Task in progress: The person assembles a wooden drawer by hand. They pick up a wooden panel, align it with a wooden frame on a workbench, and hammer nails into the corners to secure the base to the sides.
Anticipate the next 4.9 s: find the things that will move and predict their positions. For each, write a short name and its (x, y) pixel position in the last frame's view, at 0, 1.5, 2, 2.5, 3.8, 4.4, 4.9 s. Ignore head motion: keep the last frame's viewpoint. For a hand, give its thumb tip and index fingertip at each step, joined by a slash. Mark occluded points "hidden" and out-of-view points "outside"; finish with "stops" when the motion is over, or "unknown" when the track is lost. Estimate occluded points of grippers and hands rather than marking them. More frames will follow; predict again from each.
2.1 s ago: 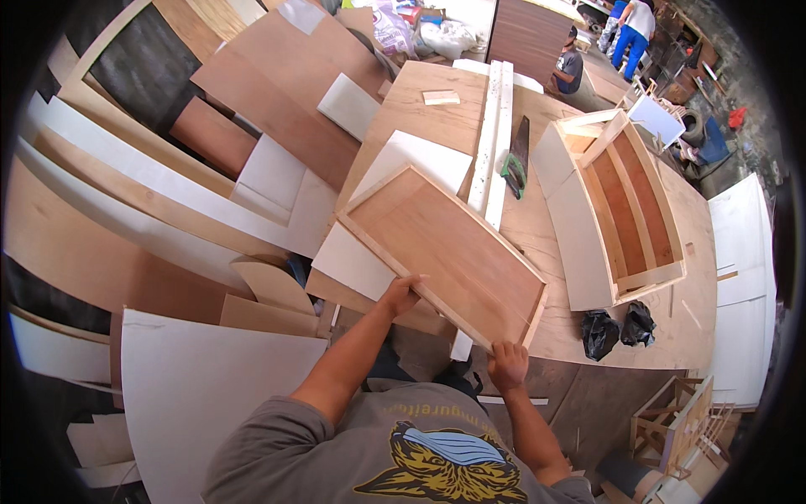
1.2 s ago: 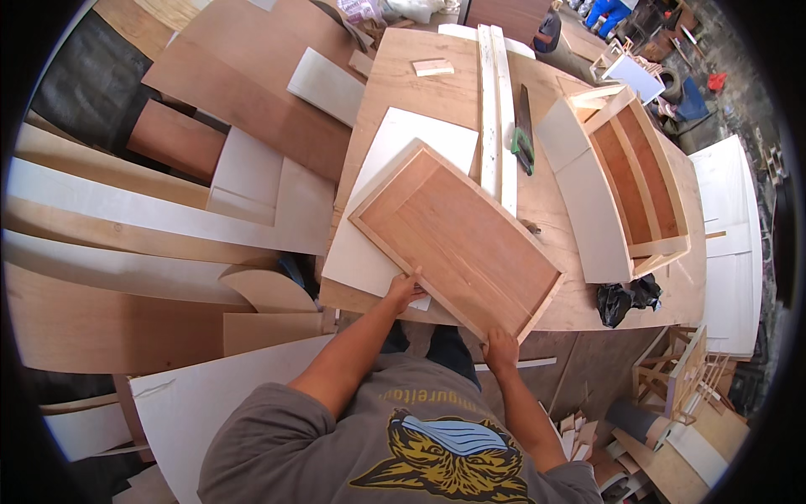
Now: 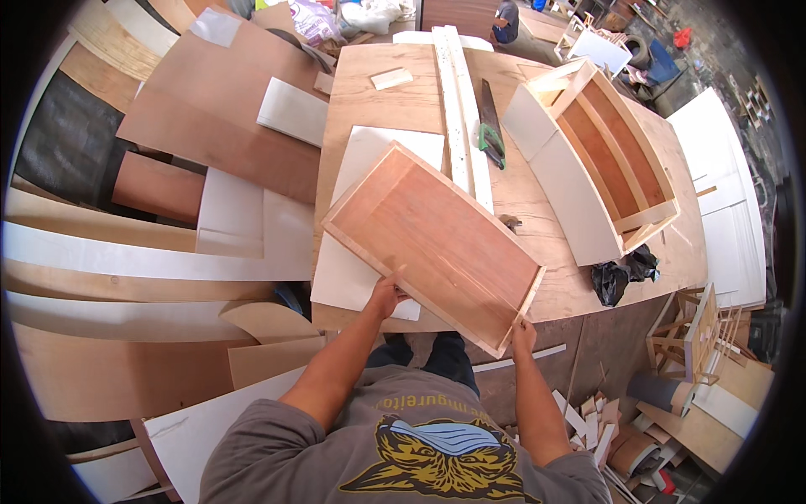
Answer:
framed plywood panel: (435, 246) (381, 221) (362, 193) (355, 173) (423, 236) (407, 222) (331, 226)
left hand: (404, 269)/(410, 269) (353, 262)/(358, 254) (339, 247)/(339, 237) (340, 241)/(336, 224) (389, 250)/(389, 242) (366, 235)/(364, 226) (283, 256)/(283, 244)
right hand: (515, 323)/(518, 321) (490, 305)/(497, 298) (484, 300)/(489, 292) (475, 295)/(490, 281) (510, 311)/(503, 307) (503, 310)/(509, 308) (480, 320)/(503, 305)

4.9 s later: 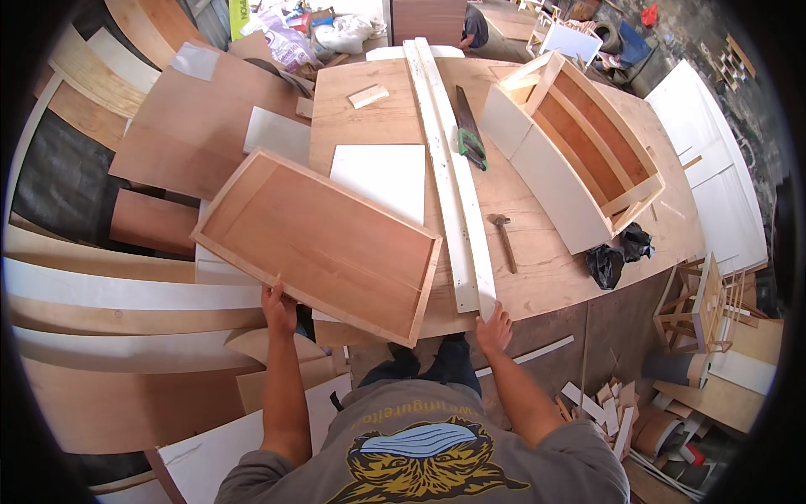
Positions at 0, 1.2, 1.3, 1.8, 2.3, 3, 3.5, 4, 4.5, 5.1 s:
framed plywood panel: (321, 246) (441, 226) (444, 225) (453, 210) (492, 190) (574, 210) (620, 255) (613, 272) (591, 295) (561, 294)
left hand: (278, 280)/(277, 268) (393, 261)/(388, 248) (399, 264)/(394, 252) (445, 278)/(437, 262) (473, 276)/(473, 261) (535, 252)/(531, 250) (607, 248)/(603, 238) (651, 256)/(641, 239) (644, 289)/(638, 276) (619, 264)/(616, 247)
right hand: (478, 320)/(499, 302) (582, 240)/(599, 242) (583, 240)/(598, 239) (614, 235)/(625, 239) (562, 174)/(565, 160) (620, 200)/(616, 202) (625, 285)/(615, 288) (606, 326)/(594, 328) (645, 366)/(649, 360) (612, 362)/(602, 361)

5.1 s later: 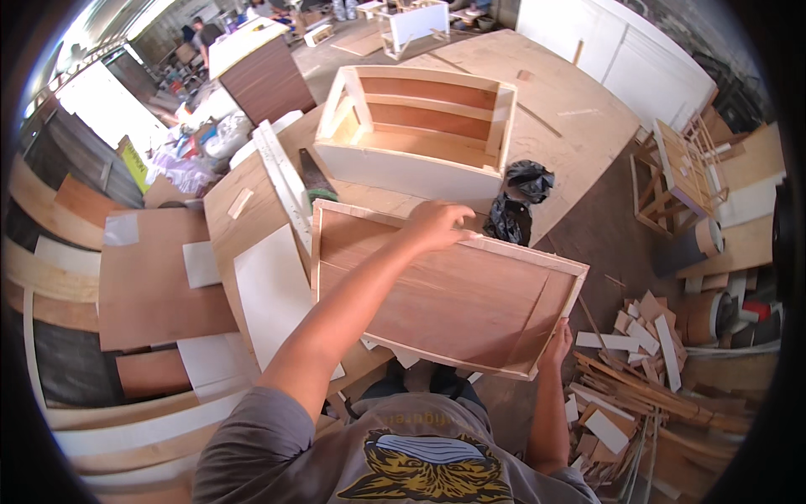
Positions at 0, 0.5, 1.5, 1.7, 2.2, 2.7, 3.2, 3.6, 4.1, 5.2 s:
framed plywood panel: (443, 292) (446, 303) (422, 310) (416, 308) (413, 309) (396, 300) (396, 295) (394, 295) (393, 294) (393, 302)
left hand: (475, 234)/(469, 217) (358, 319)/(353, 316) (335, 302)/(348, 305) (330, 304)/(344, 304) (326, 294)/(353, 294) (338, 294)/(335, 288) (344, 298)/(326, 285) (349, 301)/(344, 295) (344, 307)/(339, 301) (349, 336)/(347, 337)
right hand: (565, 318)/(553, 322) (538, 360)/(524, 359) (521, 364)/(507, 365) (518, 360)/(503, 363) (513, 368)/(503, 370) (502, 343)/(493, 346) (501, 333)/(491, 339) (495, 333)/(488, 336) (499, 329)/(494, 327) (488, 320)/(487, 316)

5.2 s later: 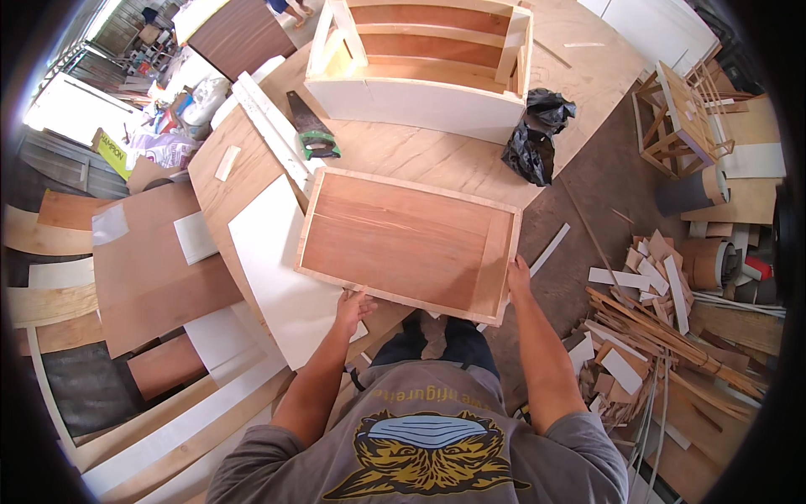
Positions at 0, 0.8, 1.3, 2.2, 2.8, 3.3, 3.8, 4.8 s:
framed plywood panel: (408, 244) (411, 244) (416, 237) (387, 233) (353, 236) (345, 280) (342, 289) (339, 283)
left hand: (364, 288)/(362, 289) (370, 293)/(383, 270) (377, 289)/(384, 262) (347, 236)/(327, 222) (322, 272)/(316, 263) (337, 340)/(338, 337) (347, 349)/(343, 341) (351, 235)/(336, 223)
right hand: (511, 257)/(508, 253) (510, 267)/(507, 268) (525, 243)/(530, 228) (512, 197)/(499, 200) (481, 186)/(461, 196) (443, 240)/(435, 213) (428, 260)/(426, 237) (423, 225)/(421, 211)

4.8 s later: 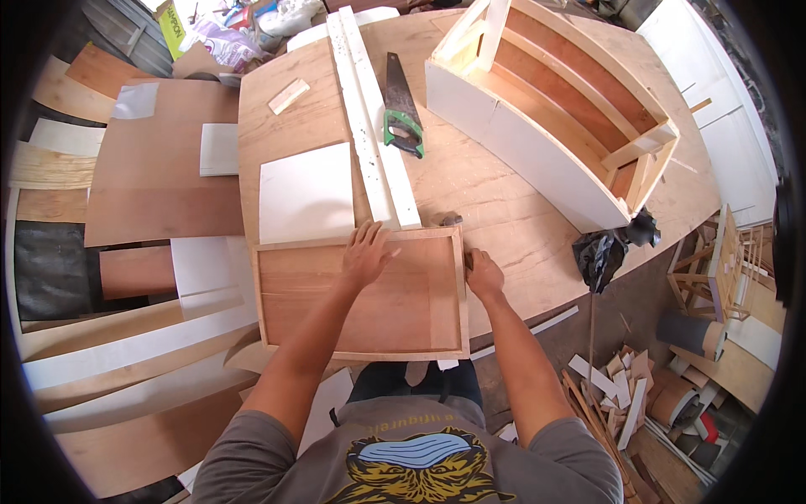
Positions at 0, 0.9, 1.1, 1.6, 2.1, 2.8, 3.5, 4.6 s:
claw hammer: (458, 239) (449, 240) (430, 244) (408, 246) (412, 248) stops
left hand: (396, 249)/(386, 229) (417, 234)/(407, 229) stops
right hand: (467, 267)/(472, 252) (462, 269)/(469, 261) (449, 274)/(455, 267) (442, 267)/(451, 262) (442, 268)/(453, 264) (447, 268)/(457, 263) (440, 265)/(451, 262) (440, 265)/(451, 263)

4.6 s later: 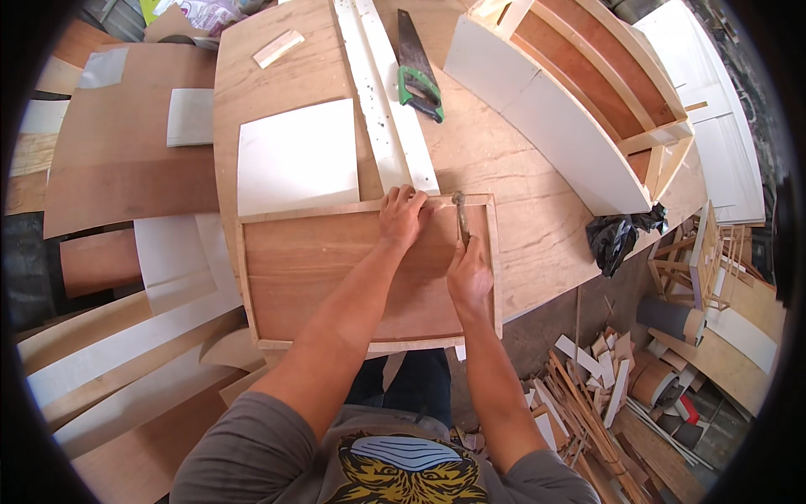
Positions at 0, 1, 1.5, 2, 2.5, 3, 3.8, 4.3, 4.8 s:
framed plywood panel: (370, 273) (371, 273) (370, 273) (370, 272) (375, 271) (379, 269) (381, 270) (387, 247) (403, 242)
claw hammer: (462, 220) (460, 223) (463, 222) (489, 229) (521, 245) (511, 229) (500, 218) (525, 226) (525, 295)
left hand: (431, 207)/(423, 200) (432, 205)/(423, 201) (431, 203)/(422, 200) (433, 203)/(422, 199) (435, 208)/(428, 198) (426, 209)/(423, 197) (425, 209)/(421, 199) (430, 180)/(423, 172) (458, 242)/(448, 217)
right hand: (459, 245)/(470, 242) (459, 246)/(471, 243) (460, 246)/(470, 244) (481, 250)/(488, 248) (519, 257)/(520, 262) (512, 249)/(516, 243) (504, 238)/(510, 229) (522, 248)/(528, 241) (521, 313)/(527, 307)

